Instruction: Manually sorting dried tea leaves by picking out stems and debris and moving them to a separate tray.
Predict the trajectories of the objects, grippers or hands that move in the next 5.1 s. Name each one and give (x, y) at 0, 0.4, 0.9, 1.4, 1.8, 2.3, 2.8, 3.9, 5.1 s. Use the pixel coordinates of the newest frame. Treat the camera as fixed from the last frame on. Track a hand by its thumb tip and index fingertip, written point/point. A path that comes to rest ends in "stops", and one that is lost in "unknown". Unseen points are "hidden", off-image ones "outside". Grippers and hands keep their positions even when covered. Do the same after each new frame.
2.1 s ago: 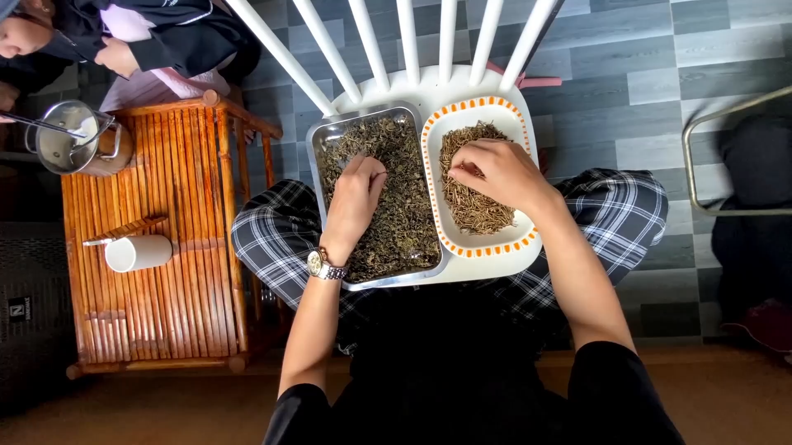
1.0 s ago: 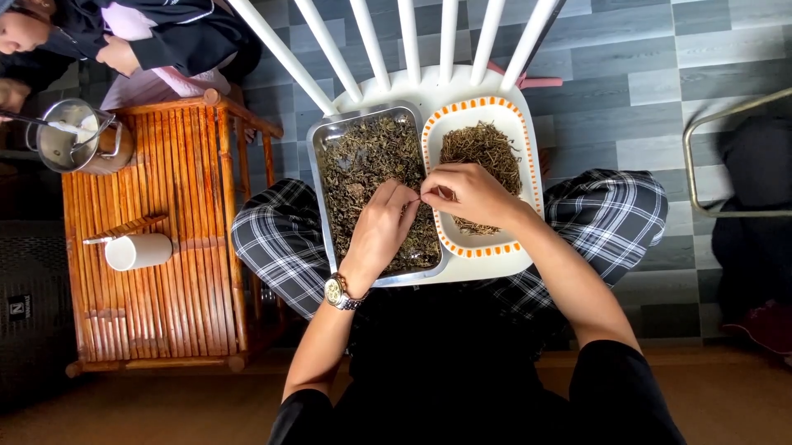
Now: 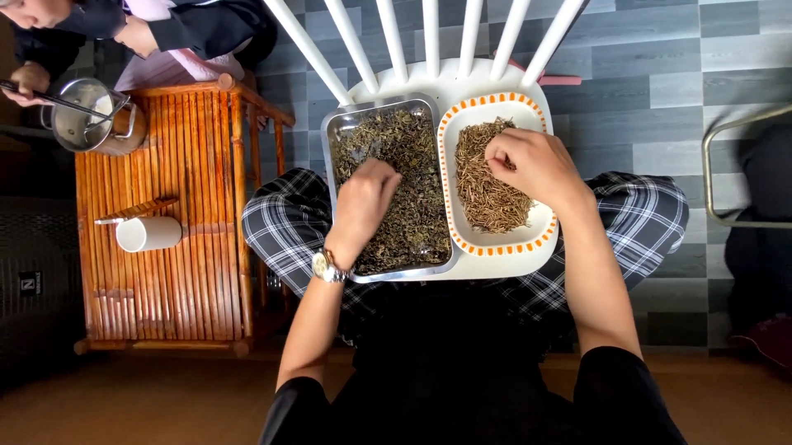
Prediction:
left hand: (396, 176)/(395, 181) (399, 140)/(396, 122) (392, 138)/(396, 128) (395, 137)/(397, 130) (393, 143)/(396, 133) (391, 149)/(394, 137) (420, 195)/(425, 188) (432, 207)/(431, 206) (411, 157)/(413, 132)
right hand: (494, 161)/(504, 161) (487, 151)/(491, 154) (482, 153)/(486, 154) (482, 151)/(486, 152) (482, 152)/(487, 153) (483, 153)/(487, 155) (434, 198)/(434, 199) (440, 201)/(439, 202) (479, 164)/(485, 166)

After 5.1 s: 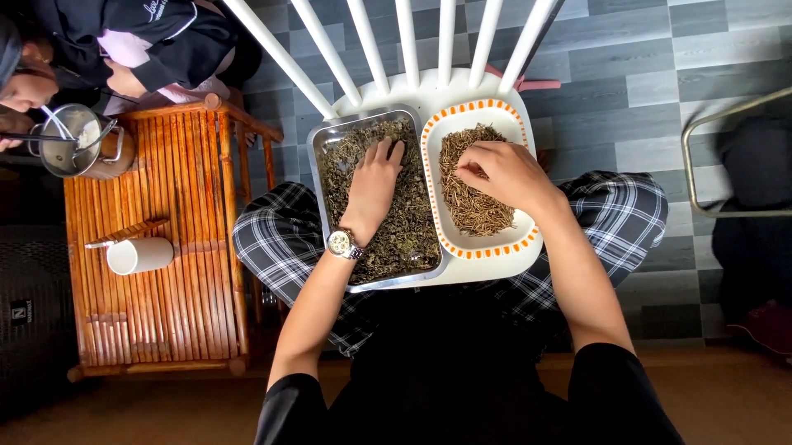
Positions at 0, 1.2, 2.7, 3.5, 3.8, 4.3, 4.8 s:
left hand: (399, 166)/(399, 142) (380, 150)/(390, 142) (402, 156)/(394, 153) (413, 178)/(396, 158) (409, 182)/(400, 156) (399, 164)/(393, 159) (382, 150)/(384, 139)

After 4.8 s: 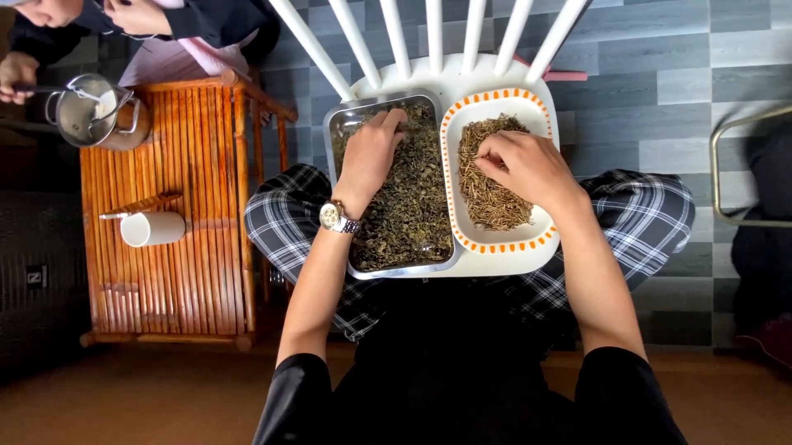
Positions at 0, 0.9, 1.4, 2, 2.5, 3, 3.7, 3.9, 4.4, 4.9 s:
left hand: (401, 135)/(404, 123) (413, 148)/(408, 135) (403, 159)/(415, 142) (397, 155)/(404, 141) (397, 156)/(404, 145) (413, 149)/(409, 148) (416, 153)/(407, 151) (413, 155)/(408, 152) (405, 156)/(402, 160) (440, 207)/(437, 207)
right hand: (483, 163)/(488, 158) (482, 160)/(488, 159) (483, 160)/(488, 159) (484, 160)/(489, 157) (483, 161)/(489, 159) (485, 161)/(490, 159) (482, 160)/(488, 160) (481, 161)/(487, 161) (478, 162)/(483, 162) (446, 198)/(445, 196)

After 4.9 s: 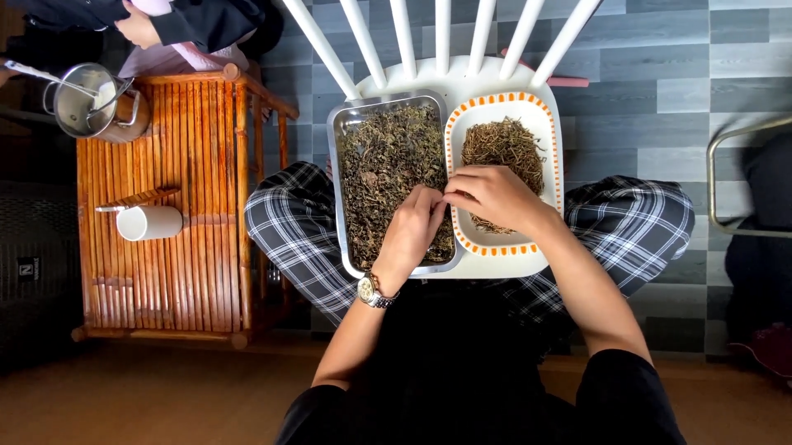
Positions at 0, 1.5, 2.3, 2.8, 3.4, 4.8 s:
dried tea stem: hidden hidden (440, 187) (437, 189) (439, 191) (431, 202)
left hand: (442, 205)/(440, 205) (425, 171)/(416, 169) (439, 186)/(438, 188) (436, 190)/(434, 190) (437, 189)/(437, 189) (434, 209)/(423, 188)
right hand: (449, 196)/(448, 194) (484, 157)/(490, 160) (445, 194)/(448, 188) (445, 194)/(445, 191) (443, 198)/(446, 189) (441, 204)/(438, 201)

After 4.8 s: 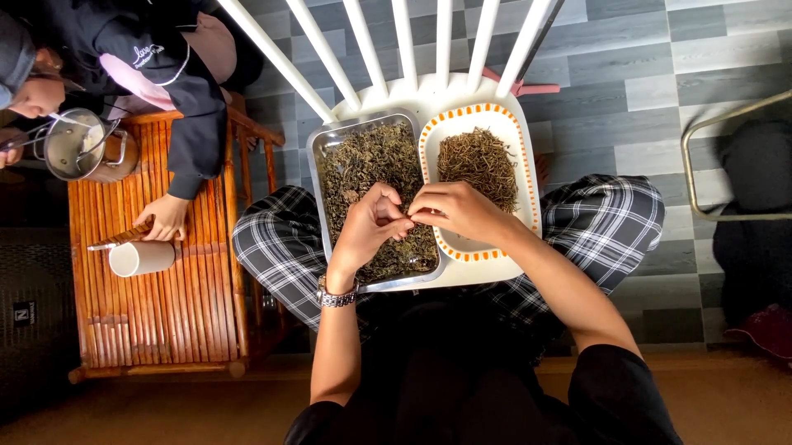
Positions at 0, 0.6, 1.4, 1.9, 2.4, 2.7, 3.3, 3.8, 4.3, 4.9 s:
left hand: (412, 222)/(400, 203) (415, 234)/(408, 208) (415, 228)/(409, 208) (416, 218)/(411, 206) (392, 211)/(384, 202) (438, 211)/(432, 204) (419, 188)/(417, 180) (399, 201)/(391, 167) (378, 157)/(386, 145) (371, 150)/(375, 145)
right hand: (418, 217)/(415, 215) (420, 231)/(415, 227) (419, 224)/(419, 224) (427, 211)/(429, 213) (475, 174)/(487, 176) (471, 171)/(481, 178) (479, 160)/(482, 159) (473, 159)/(476, 159) (470, 162)/(473, 162) (463, 167)/(465, 166)

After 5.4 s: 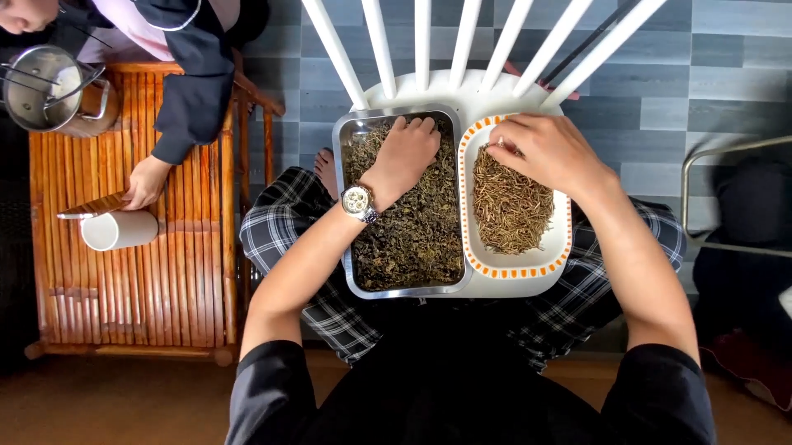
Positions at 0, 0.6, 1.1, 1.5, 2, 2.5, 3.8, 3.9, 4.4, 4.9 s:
left hand: (432, 155)/(425, 141) (430, 150)/(430, 140) (426, 154)/(423, 147) (423, 165)/(411, 166) (425, 161)/(413, 163) (422, 163)/(415, 162) (445, 169)/(447, 149) (447, 170)/(448, 149) (423, 137)/(420, 135) (425, 154)/(419, 151)
right hand: (495, 145)/(500, 146) (468, 153)/(470, 154) (465, 151)/(468, 151) (467, 148)/(471, 151) (464, 153)/(467, 152) (463, 155)/(467, 158) (451, 157)/(451, 162) (452, 155)/(453, 161) (495, 147)/(502, 149) (496, 151)/(506, 146)

